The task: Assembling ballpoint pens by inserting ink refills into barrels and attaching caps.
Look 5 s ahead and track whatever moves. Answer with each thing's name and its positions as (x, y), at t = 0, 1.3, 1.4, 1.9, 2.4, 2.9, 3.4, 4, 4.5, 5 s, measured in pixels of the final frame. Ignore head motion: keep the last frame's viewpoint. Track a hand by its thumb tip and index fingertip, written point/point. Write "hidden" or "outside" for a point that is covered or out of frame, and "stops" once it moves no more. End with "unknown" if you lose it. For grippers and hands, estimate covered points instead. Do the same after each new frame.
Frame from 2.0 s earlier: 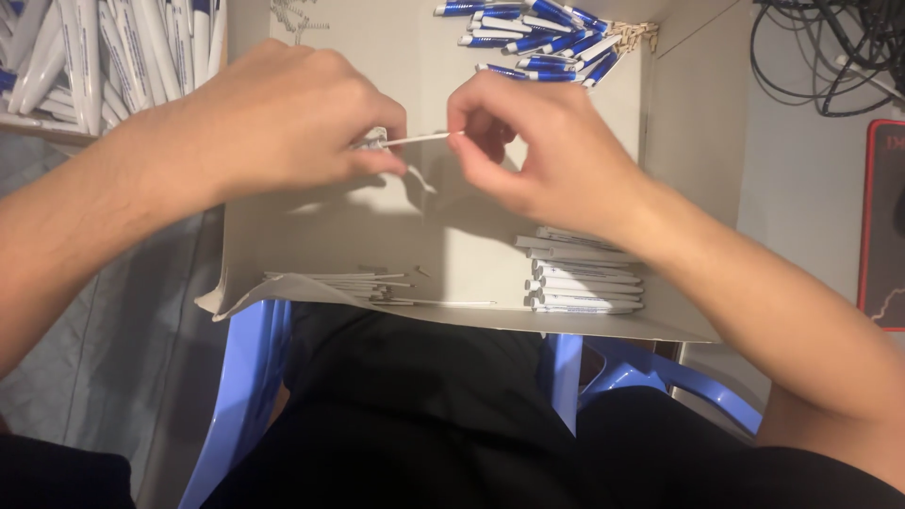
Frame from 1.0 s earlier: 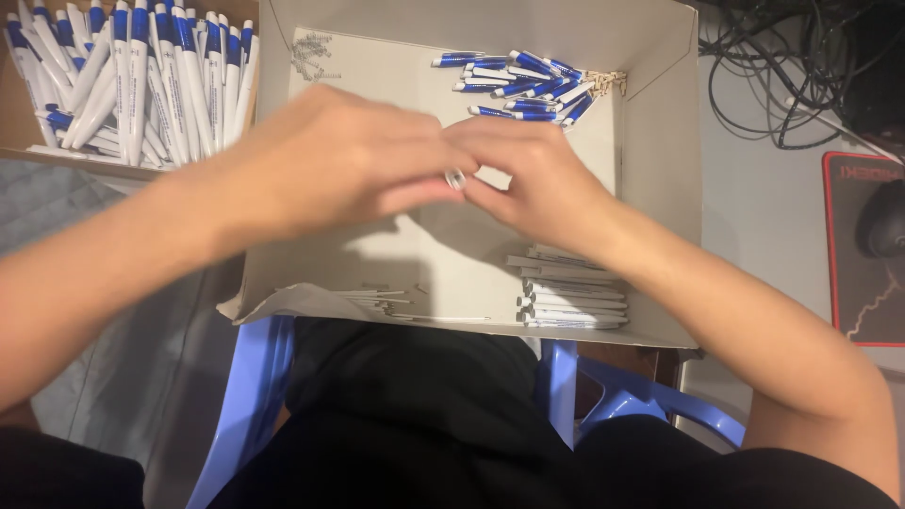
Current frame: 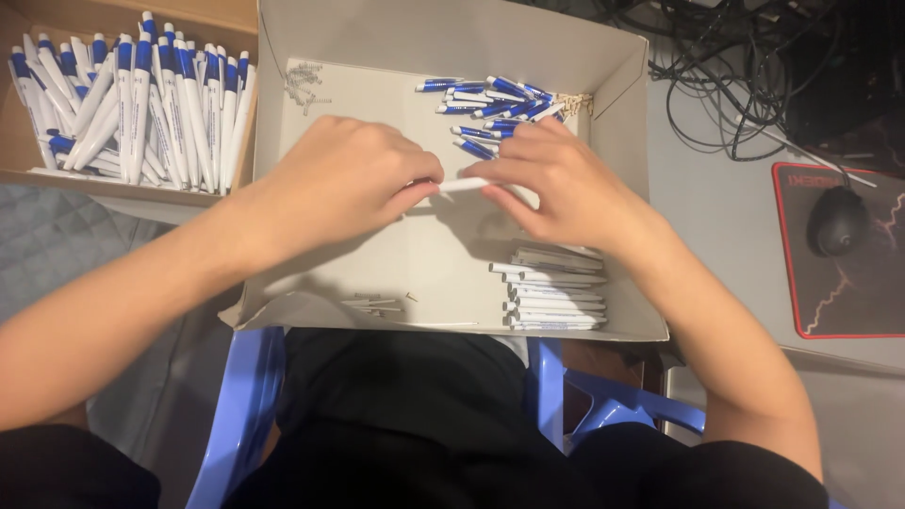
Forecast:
white pen barrel: (464, 184) (491, 158) (489, 160) (484, 173) (457, 166) (447, 209) (450, 212) stops
thin white ink refill: hidden (404, 157) (404, 155) (458, 171) hidden hidden hidden hidden hidden hidden
small pen clicker insert: hidden hidden hidden hidden hidden hidden hidden (517, 135) (466, 208) (462, 211)
left hand: (432, 187)/(413, 198) (340, 156)/(343, 155) (343, 148)/(345, 153) (459, 173)/(450, 169) (455, 177)/(455, 159) (444, 210)/(448, 206) (444, 209)/(458, 204) (452, 220)/(464, 208) (452, 222)/(445, 229) (451, 223)/(446, 230)
right hand: (482, 189)/(465, 181) (504, 164)/(499, 159) (500, 167)/(493, 162) (492, 178)/(489, 167) (520, 137)/(513, 130) (610, 113)/(602, 124) (606, 111)/(597, 121) (519, 131)/(518, 135) (472, 214)/(470, 211) (467, 218)/(465, 215)

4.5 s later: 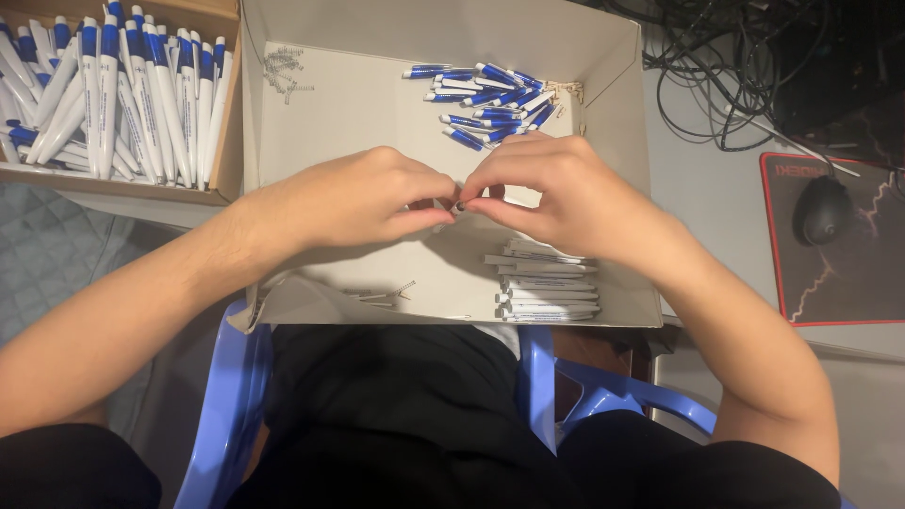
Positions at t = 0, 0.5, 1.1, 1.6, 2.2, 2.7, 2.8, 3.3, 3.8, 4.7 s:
blue pen cap with white clip: hidden hidden hidden (509, 144) (512, 147) (521, 145) (519, 169) (492, 202) (479, 206) (496, 205)
left hand: (446, 218)/(439, 225) (445, 218)/(440, 226) (444, 218)/(449, 225) (445, 218)/(454, 217) (447, 220)/(454, 218) (448, 221)/(459, 213) (448, 222)/(463, 212) (449, 224)/(450, 224) (446, 228)/(441, 226) (448, 214)/(463, 188)
right hand: (467, 209)/(465, 206) (462, 213)/(460, 210) (460, 226)/(473, 189) (525, 155)/(518, 151) (523, 158)/(519, 144) (523, 159)/(525, 144) (534, 179)/(523, 162) (509, 211)/(495, 196) (494, 214)/(481, 192) (513, 213)/(514, 220)

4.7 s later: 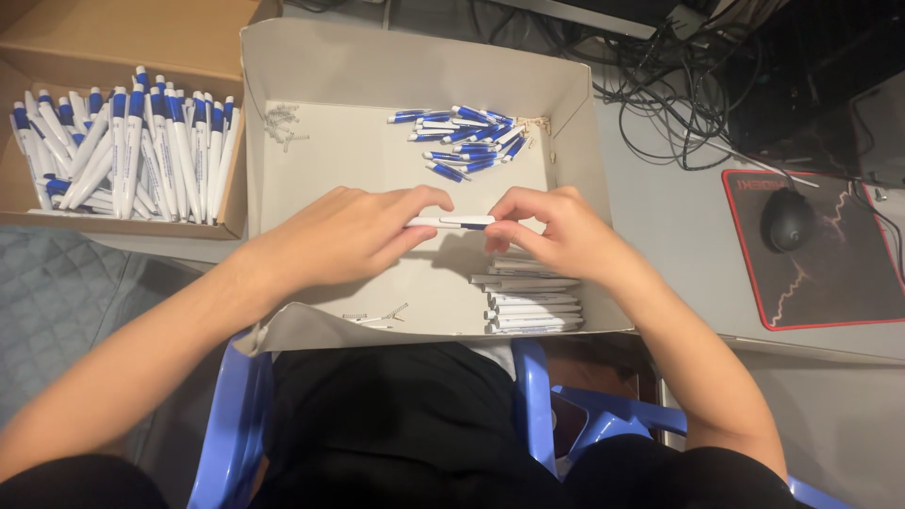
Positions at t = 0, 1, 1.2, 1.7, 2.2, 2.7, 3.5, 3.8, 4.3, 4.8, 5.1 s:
white pen barrel: (421, 222) (436, 229) stops
left hand: (426, 230)/(440, 209) (433, 237)/(458, 224) (437, 246)/(449, 231) (434, 232)/(438, 237) (436, 241)/(445, 231) (439, 238)/(456, 225) (440, 238)/(441, 233) (430, 231)/(428, 241) (436, 236)/(441, 225) (432, 233)/(441, 224) (440, 241)/(437, 225)
right hand: (486, 228)/(488, 235) (488, 228)/(479, 230) (487, 228)/(482, 240) (485, 244)/(475, 223) (488, 231)/(482, 243) (485, 231)/(497, 259) (480, 234)/(495, 260) (482, 248)/(472, 233) (490, 233)/(476, 236) (486, 232)/(486, 247) (484, 236)/(476, 237)

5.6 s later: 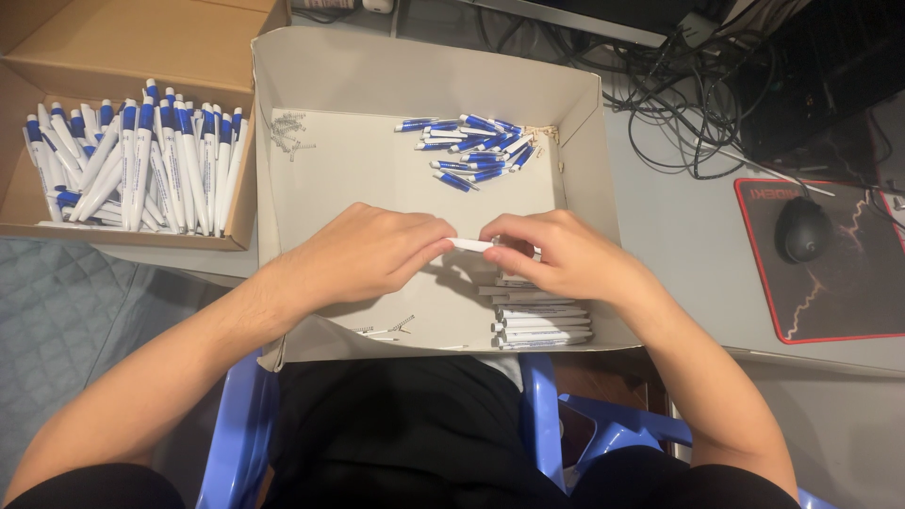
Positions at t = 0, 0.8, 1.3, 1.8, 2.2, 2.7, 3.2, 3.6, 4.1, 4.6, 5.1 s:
right hand: (490, 250)/(484, 253) (491, 257)/(484, 244) (492, 243)/(496, 266) (499, 246)/(499, 265) (498, 247)/(499, 266) (495, 255)/(488, 249) (494, 245)/(503, 270) (497, 244)/(498, 261) (492, 263)/(493, 252) (494, 246)/(508, 278) (508, 239)/(488, 260)

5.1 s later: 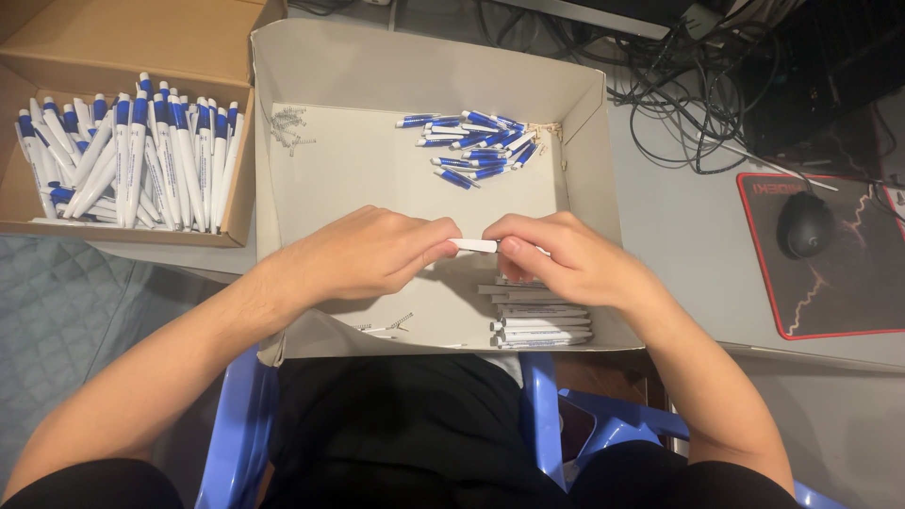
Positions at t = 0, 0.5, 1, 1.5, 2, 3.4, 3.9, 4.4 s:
white pen barrel: (452, 243) (446, 261) (326, 141) (130, 155) hidden hidden hidden hidden
blue pen cap with white clip: (481, 246) (483, 266) (384, 113) (125, 91) hidden hidden hidden hidden
left hand: (447, 248)/(447, 256) (455, 276)/(455, 259) (345, 148)/(346, 133) (143, 123)/(117, 94) (307, 178)/(300, 147) (344, 321)/(345, 323) (353, 284)/(347, 294) (361, 318)/(348, 318)
right hand: (508, 236)/(487, 257) (490, 269)/(490, 275) (497, 245)/(499, 258) (494, 260)/(507, 276) (496, 266)/(504, 279) (499, 272)/(499, 285) stops

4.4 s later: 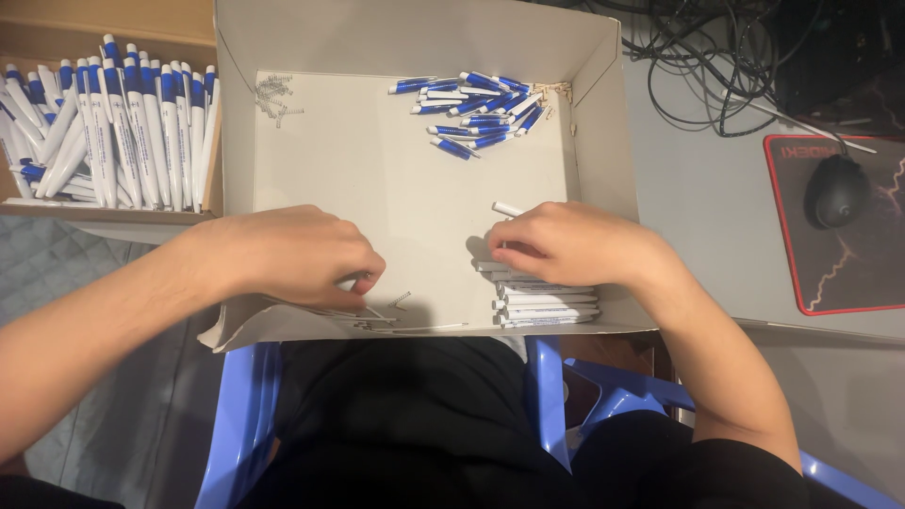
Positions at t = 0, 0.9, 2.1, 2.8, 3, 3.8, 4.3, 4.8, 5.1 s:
thin white ink refill: hidden (411, 266) (475, 235) (488, 239) (486, 241) (493, 245) (493, 245) (491, 244) (491, 229)
thin white ink refill: (348, 284) (379, 241) (423, 198) hidden hidden (407, 196) (405, 195) (405, 199) (425, 199)
left hand: (355, 297)/(342, 297) (383, 273)/(380, 273) (408, 209)/(423, 205) (426, 237)/(457, 243) (442, 231)/(458, 242) (455, 211)/(464, 195) (456, 211)/(462, 197) (455, 218)/(463, 207) (475, 226)/(478, 217)
right hand: (502, 254)/(502, 267) (501, 250)/(497, 259) (493, 230)/(476, 240) (490, 248)/(480, 253) (487, 245)/(489, 254) (491, 248)/(502, 257) (490, 247)/(502, 256) (491, 248)/(500, 254) (491, 232)/(499, 245)

